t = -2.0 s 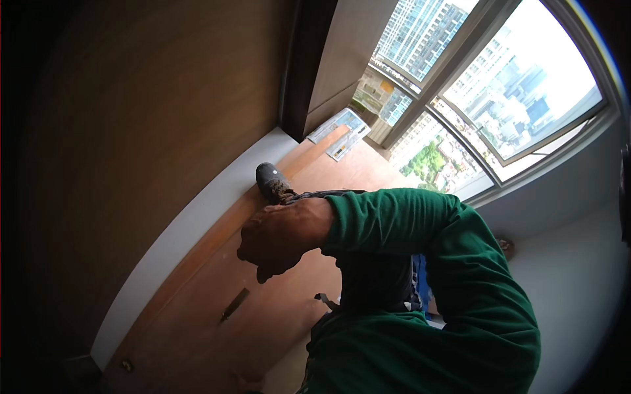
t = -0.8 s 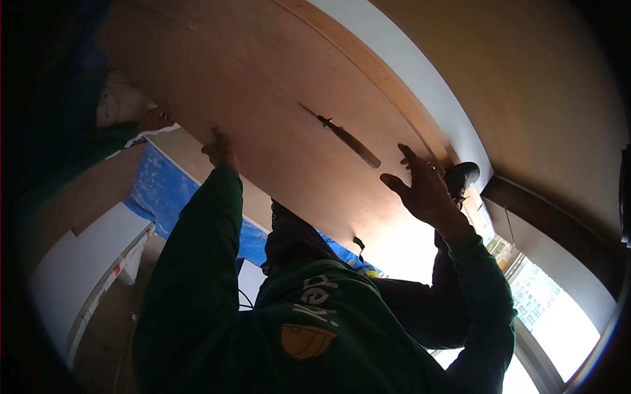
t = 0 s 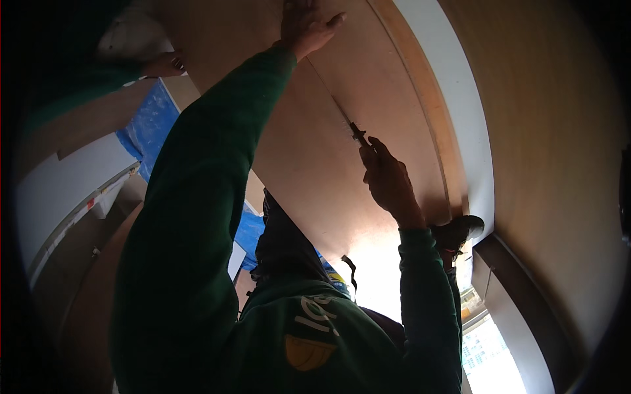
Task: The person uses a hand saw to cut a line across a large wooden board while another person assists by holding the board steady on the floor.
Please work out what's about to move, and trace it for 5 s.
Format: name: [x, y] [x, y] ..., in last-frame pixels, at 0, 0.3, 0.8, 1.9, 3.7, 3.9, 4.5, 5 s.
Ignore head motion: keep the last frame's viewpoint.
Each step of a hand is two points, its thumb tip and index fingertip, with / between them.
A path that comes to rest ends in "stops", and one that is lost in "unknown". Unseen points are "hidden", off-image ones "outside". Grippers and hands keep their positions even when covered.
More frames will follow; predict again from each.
hand saw with wooden handle: [361, 140] [363, 142] [428, 255] [372, 152] [382, 167] [377, 157] [379, 163] [402, 214]
right hand: [365, 152]/[369, 144] [364, 148]/[366, 146] [433, 270]/[431, 240] [372, 164]/[374, 156] [390, 204]/[391, 187] [379, 176]/[381, 163] [378, 179]/[382, 166] [401, 223]/[402, 204]

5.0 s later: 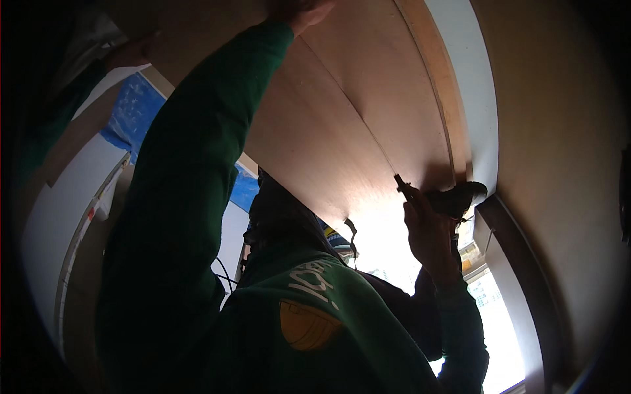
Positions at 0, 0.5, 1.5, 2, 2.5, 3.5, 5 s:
hand saw with wooden handle: [406, 192] [438, 246] [378, 131] [419, 213] [429, 231] [379, 137] [474, 273]
right hand: [405, 203]/[406, 182] [439, 253]/[437, 232] [377, 148]/[380, 135] [416, 221]/[416, 201] [427, 244]/[426, 222] [384, 161]/[387, 148] [467, 293]/[487, 267]

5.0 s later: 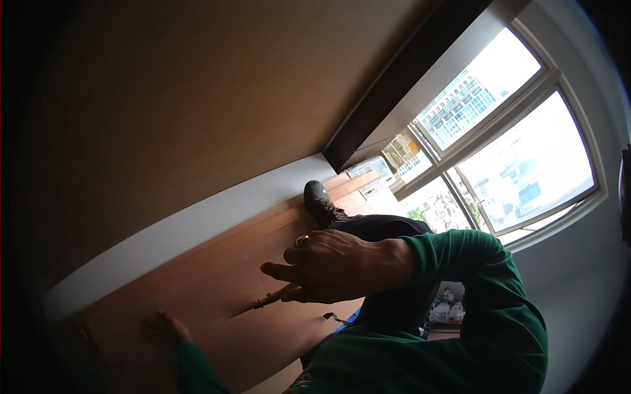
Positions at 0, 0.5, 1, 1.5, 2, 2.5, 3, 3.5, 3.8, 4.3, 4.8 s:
hand saw with wooden handle: [270, 298] [273, 293] [271, 297] [270, 298] [260, 296] [254, 298] [264, 297] [268, 296] stops
left hand: [165, 315]/[150, 317] [162, 319]/[148, 313] [153, 329]/[139, 318] [148, 343]/[139, 327] [135, 333]/[128, 327] [160, 318]/[148, 315] [155, 319]/[143, 314] [158, 320]/[144, 315] [149, 317]/[134, 316] [147, 315]/[130, 318] [156, 321]/[145, 315]
right hand: [289, 299]/[283, 270] [325, 269]/[331, 258] [336, 270]/[340, 266] [337, 272]/[345, 271] [328, 270]/[332, 269] [338, 278]/[338, 278] [334, 274]/[332, 272] stops

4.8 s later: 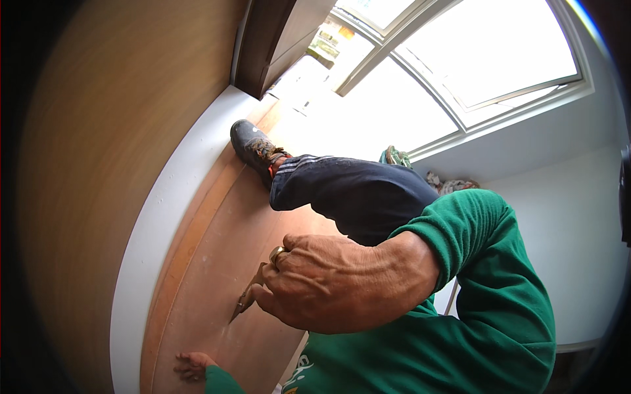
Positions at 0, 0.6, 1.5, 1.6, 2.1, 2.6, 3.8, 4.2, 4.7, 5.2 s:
hand saw with wooden handle: [246, 298] [250, 298] [244, 305] [244, 305] [247, 307] [242, 313] [272, 280] [245, 314] [241, 315] [270, 289]
left hand: [185, 355]/[175, 357] [186, 357]/[176, 359] [183, 351]/[177, 370] [179, 349]/[174, 368] unknown
right hand: [291, 294]/[293, 287] [296, 297]/[296, 287] [333, 287]/[278, 249] [316, 271]/[272, 234] [263, 288]/[246, 281] [252, 296]/[244, 289] [285, 248]/[271, 253] [259, 290]/[249, 289] [254, 291]/[244, 290] [280, 260]/[267, 264]

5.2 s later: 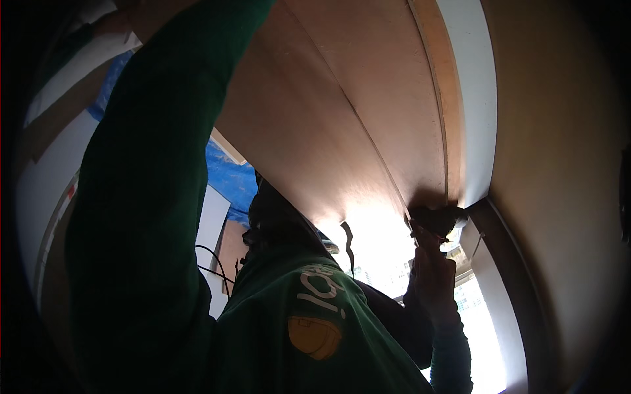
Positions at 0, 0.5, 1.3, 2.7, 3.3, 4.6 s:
hand saw with wooden handle: [419, 239] [420, 242] [424, 252] [421, 244] [425, 258] [375, 143]
right hand: [413, 236]/[412, 216] [418, 247]/[417, 226] [420, 255]/[420, 232] [414, 243]/[414, 222] [421, 264]/[424, 242] [368, 152]/[377, 141]

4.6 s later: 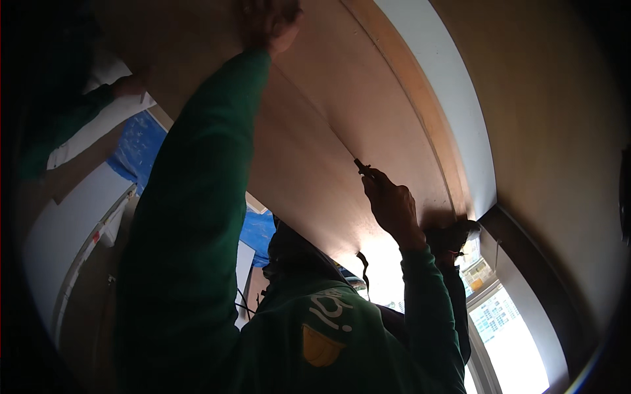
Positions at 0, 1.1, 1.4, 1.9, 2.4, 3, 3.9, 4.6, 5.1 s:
left hand: [297, 7]/outside [277, 23]/[271, 1] [267, 10]/outside [268, 12]/outside [270, 10]/outside unknown
right hand: [363, 183]/[370, 172] [478, 308]/[485, 293] [479, 309]/[485, 294] [480, 312]/[489, 294] [477, 313]/[487, 297] [473, 313]/[484, 294] stops

